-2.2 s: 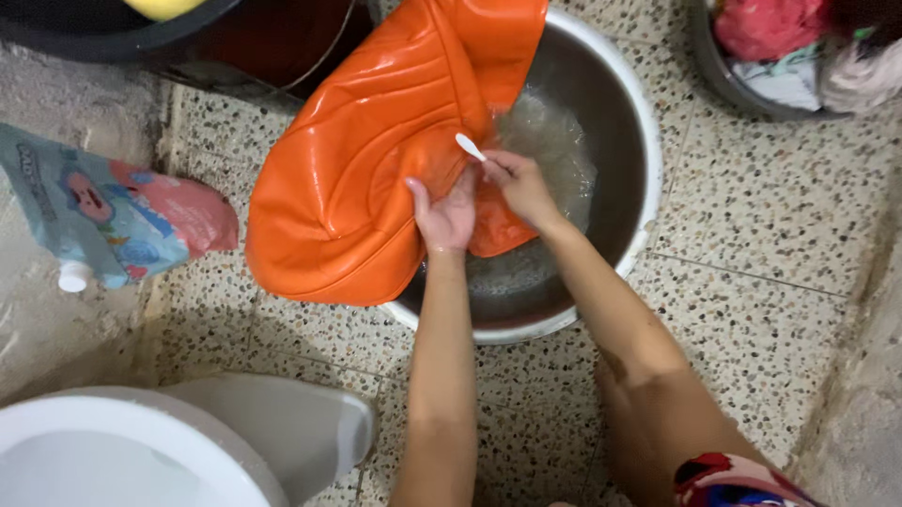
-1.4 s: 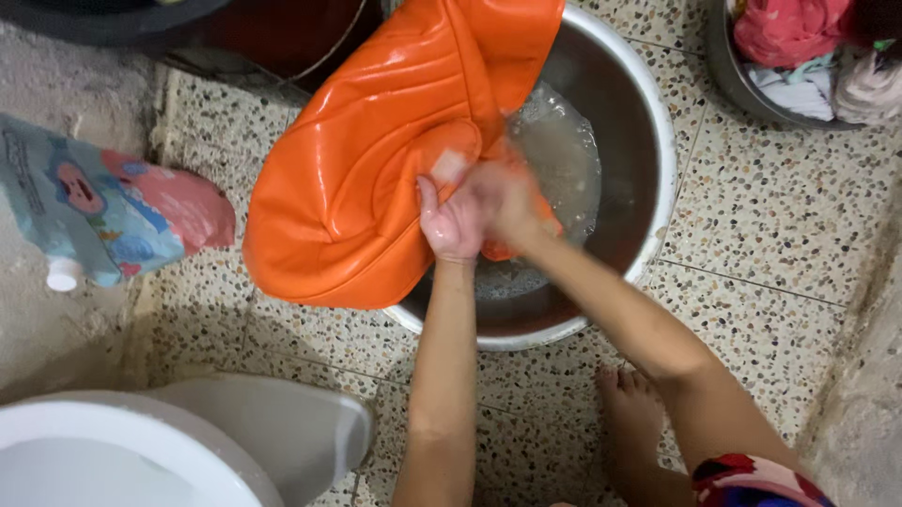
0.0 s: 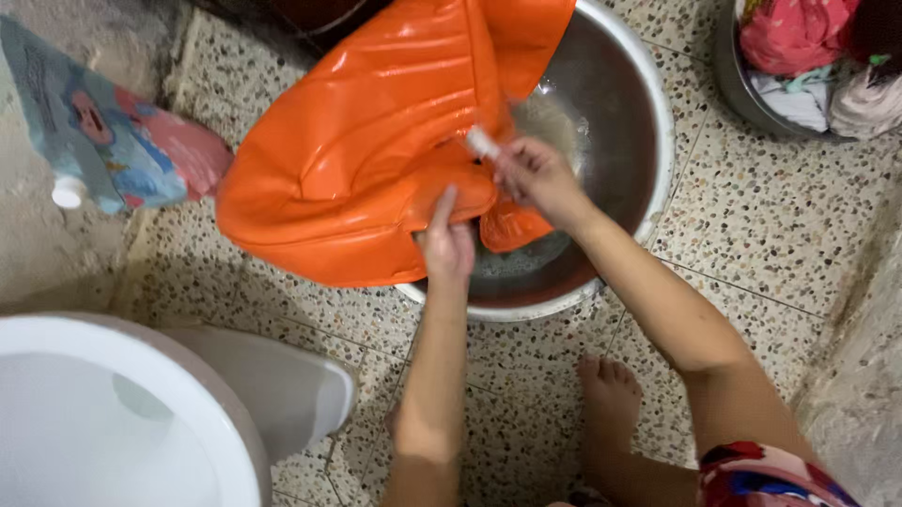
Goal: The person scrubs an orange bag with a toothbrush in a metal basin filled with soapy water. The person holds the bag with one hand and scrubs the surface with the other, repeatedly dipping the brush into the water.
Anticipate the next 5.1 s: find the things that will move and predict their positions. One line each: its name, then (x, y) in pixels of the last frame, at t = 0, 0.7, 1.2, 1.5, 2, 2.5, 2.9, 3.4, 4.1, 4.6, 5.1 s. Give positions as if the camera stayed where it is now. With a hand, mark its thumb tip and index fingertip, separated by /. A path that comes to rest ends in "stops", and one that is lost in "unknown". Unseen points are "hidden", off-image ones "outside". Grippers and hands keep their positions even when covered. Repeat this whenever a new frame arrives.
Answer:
orange vinyl bag: (395, 138) (390, 147) (395, 131) (381, 134) (373, 137) (376, 137) (391, 132) (384, 132) (388, 129) (381, 134) (357, 142)
white and green toothbrush: (519, 169) (537, 209) (541, 146) (548, 158) (462, 180) (464, 248) (476, 243) (464, 242) (455, 226) (450, 219) (551, 130)
left hand: (452, 199)/(435, 180) (439, 190)/(455, 175) (433, 207)/(434, 202) (384, 230)/(382, 224) (340, 242)/(375, 203) (349, 230)/(389, 199) (374, 224)/(404, 201) (364, 226)/(398, 202) (363, 232)/(393, 207) (352, 231)/(387, 214) (391, 235)/(355, 218)
right hand: (506, 165)/(503, 166) (523, 210)/(498, 189) (540, 120)/(537, 113) (553, 127)/(550, 123) (435, 190)/(430, 188) (444, 250)/(419, 249) (458, 233)/(445, 234) (462, 234)/(434, 228) (440, 220)/(419, 218) (428, 212)/(415, 209) (544, 124)/(545, 111)

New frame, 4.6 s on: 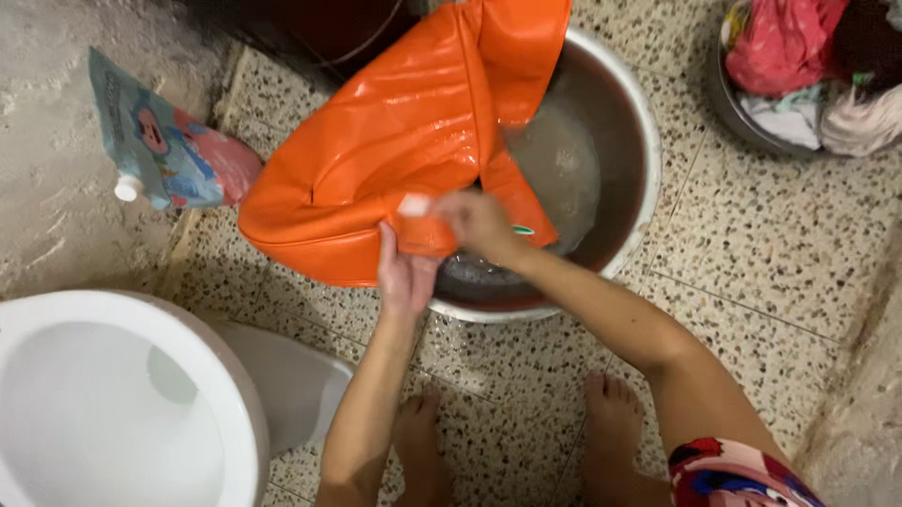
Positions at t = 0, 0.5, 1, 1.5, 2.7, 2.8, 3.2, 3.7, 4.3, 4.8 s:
orange vinyl bag: (409, 138) (391, 148) (400, 146) (402, 145) (407, 137) (409, 141) (407, 139) (402, 138) stops
white and green toothbrush: (468, 218) (575, 149) (483, 215) (500, 212) (489, 225) (493, 211) (483, 239) (487, 228) (616, 169) (516, 198)
left hand: (378, 222)/(410, 208) (414, 230)/(384, 215) (410, 228)/(416, 214) (433, 262)/(427, 209) (428, 272)/(429, 216) (430, 273)/(432, 222) (414, 273)/(429, 216) (407, 272)/(426, 219) (433, 247)/(438, 208) (432, 229)/(440, 204)
right hand: (448, 211)/(437, 208) (568, 143)/(570, 131) (468, 215)/(460, 205) (489, 220)/(477, 219) (480, 228)/(456, 231) (480, 216)/(457, 215) (474, 235)/(454, 236) (490, 234)/(459, 230) (568, 188)/(573, 178) (486, 229)/(489, 221)

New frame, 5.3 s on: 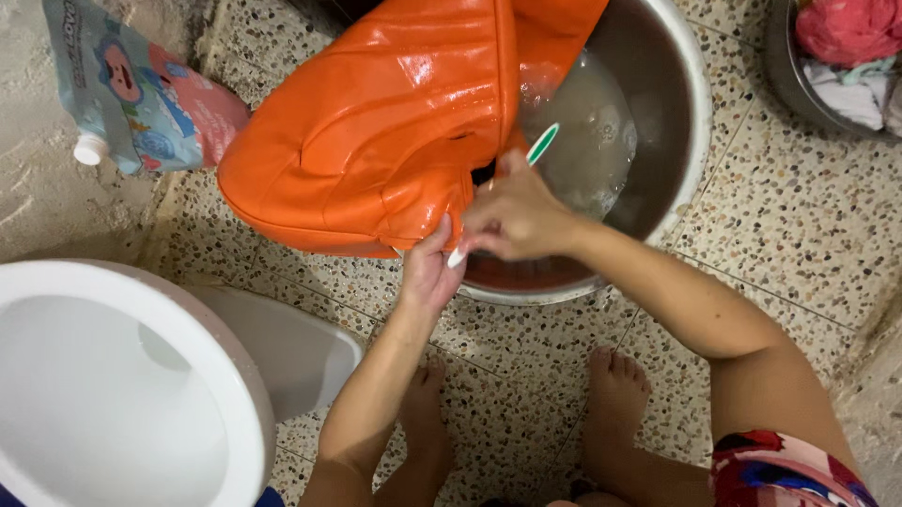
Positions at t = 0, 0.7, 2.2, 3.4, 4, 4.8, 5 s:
orange vinyl bag: (409, 113) (411, 112) (420, 116) (420, 120) (417, 134) stops
white and green toothbrush: (503, 194) (587, 129) (504, 166) (538, 211) (528, 228) (521, 222) (547, 212)
left hand: (444, 215)/(453, 194) (424, 221)/(444, 185) (437, 262)/(457, 219) (461, 242)/(467, 219) (473, 239)/(471, 223) (483, 231)/(486, 222) (480, 229)/(482, 222)
right hand: (472, 233)/(483, 231) (536, 162)/(548, 159) (473, 227)/(474, 229) (516, 219)/(492, 197) (516, 235)/(486, 234) (511, 232)/(473, 227) (533, 230)/(495, 215)

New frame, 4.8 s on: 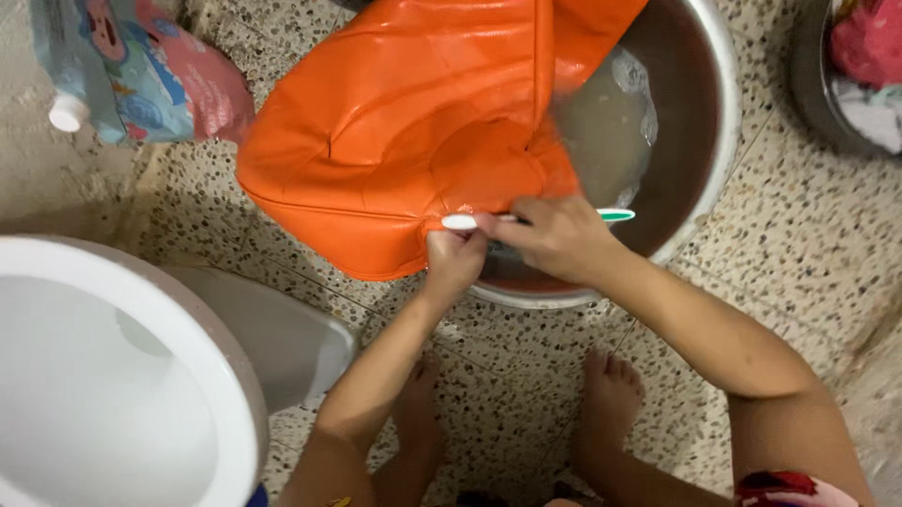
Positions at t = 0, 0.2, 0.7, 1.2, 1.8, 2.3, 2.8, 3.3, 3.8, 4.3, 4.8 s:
white and green toothbrush: (537, 218) (565, 209) (669, 145) (583, 195) (533, 209) (553, 216) (517, 224) (640, 164) (540, 138) (515, 156) (550, 142)
left hand: (492, 224)/(496, 215) (489, 222)/(492, 214) (488, 214)/(486, 203) (491, 210)/(488, 197) (497, 230)/(497, 227) (483, 230)/(484, 231) (486, 234)/(492, 227) (516, 217)/(508, 189) (462, 215)/(467, 187) (456, 223)/(460, 201) (463, 222)/(469, 199)
right hand: (526, 229)/(487, 221) (547, 227)/(511, 210) (624, 159)/(637, 149) (556, 210)/(529, 187) (498, 230)/(463, 219) (524, 229)/(477, 225) (494, 240)/(461, 229) (594, 191)/(595, 182) (496, 215)/(520, 198) (488, 233)/(497, 229) (497, 213)/(511, 200)

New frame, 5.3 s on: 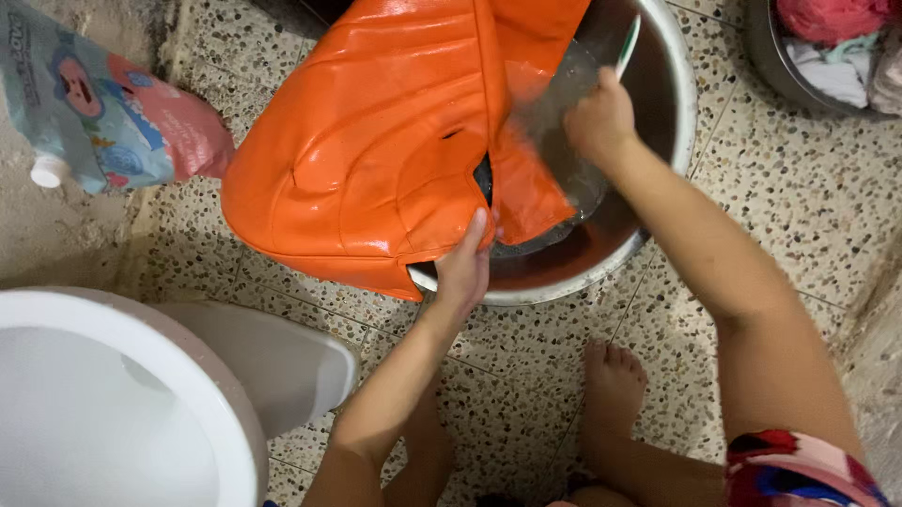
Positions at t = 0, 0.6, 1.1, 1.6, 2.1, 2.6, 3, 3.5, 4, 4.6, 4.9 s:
orange vinyl bag: (404, 131) (401, 124) (401, 121) (401, 128) (403, 122) (396, 109) (391, 120) (391, 125) (393, 117) (416, 112) (416, 114)
white and green toothbrush: (615, 85) (485, 134) (490, 128) (487, 153) (480, 172) (596, 167) (478, 195) (472, 186) (446, 245) (430, 214) (414, 244)
left hand: (478, 225)/(474, 211) (454, 258)/(452, 213) (448, 263)/(442, 233) (450, 261)/(442, 225) (446, 271)/(445, 241) (431, 252)/(412, 222) (400, 270)/(396, 221) (416, 273)/(403, 241) (418, 277)/(406, 246) (429, 269)/(420, 251) (427, 264)/(423, 244)
right hand: (574, 137)/(578, 133) (454, 193)/(463, 178) (452, 199)/(465, 190) (452, 225)/(461, 213) (462, 214)/(463, 215) (562, 154)/(555, 149) (443, 208)/(433, 184) (456, 193)/(449, 184) (446, 238)/(427, 241) (417, 248)/(397, 248) (398, 250)/(382, 254)

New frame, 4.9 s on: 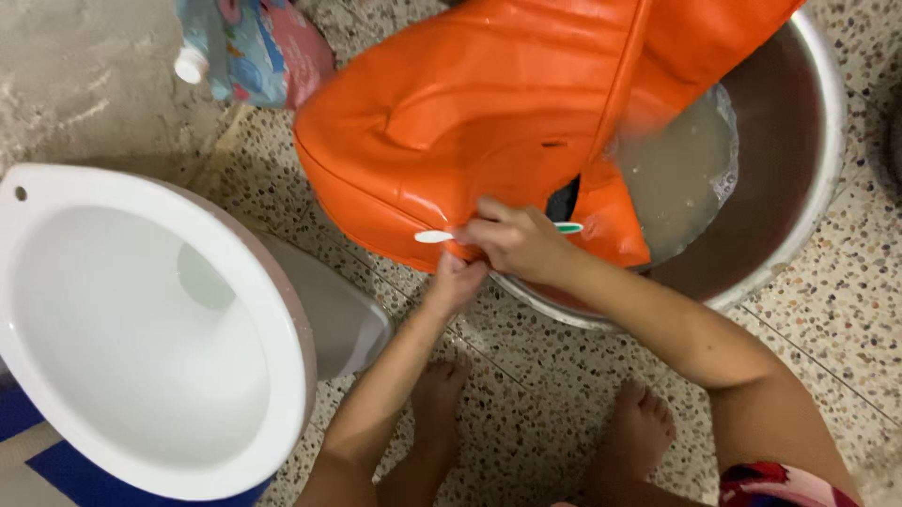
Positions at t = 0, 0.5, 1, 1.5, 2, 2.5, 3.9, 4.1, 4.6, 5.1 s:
orange vinyl bag: (521, 115) (511, 104) (525, 105) (529, 103) (531, 101) (537, 105) (545, 102) (553, 101) (511, 101) (514, 108)
white and green toothbrush: (500, 232) (511, 241) (665, 179) (524, 231) (534, 247) (496, 234) (543, 231) (494, 233) (666, 153) (563, 163)
left hand: (484, 258)/(486, 239) (490, 249)/(486, 233) (407, 227)/(383, 208) (441, 237)/(444, 212) (445, 236)/(438, 210) (467, 237)/(458, 214) (440, 242)/(436, 213) (463, 248)/(463, 225) (458, 217)/(420, 192) (430, 208)/(343, 204)
right hand: (482, 233)/(467, 232) (477, 252)/(466, 242) (651, 153)/(650, 150) (512, 235)/(496, 215) (510, 243)/(490, 229) (488, 235)/(466, 219) (527, 231)/(517, 225) (487, 233)/(476, 227) (669, 144)/(668, 139) (561, 166)/(557, 157)

